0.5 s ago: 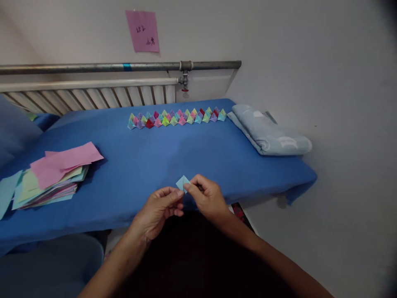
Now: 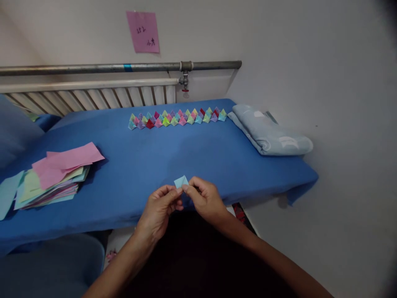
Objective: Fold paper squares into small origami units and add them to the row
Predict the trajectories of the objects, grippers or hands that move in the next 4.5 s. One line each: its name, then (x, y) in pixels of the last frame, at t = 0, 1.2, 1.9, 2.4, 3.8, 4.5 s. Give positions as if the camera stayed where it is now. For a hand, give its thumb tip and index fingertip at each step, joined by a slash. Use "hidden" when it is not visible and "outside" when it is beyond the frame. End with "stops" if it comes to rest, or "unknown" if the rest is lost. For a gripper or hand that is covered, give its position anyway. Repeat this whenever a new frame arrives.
small light blue folded paper: (181, 183) (186, 195) (186, 195) (186, 194) (183, 190) (179, 191)
left hand: (184, 187)/(178, 192) (187, 198)/(177, 199) (187, 195)/(182, 204) (186, 195)/(184, 207) (182, 194)/(177, 206) (178, 187)/(172, 192)
right hand: (185, 184)/(194, 196) (184, 192)/(187, 198) (183, 188)/(190, 198) (184, 187)/(191, 198) (182, 192)/(185, 199) (184, 193)/(184, 188)

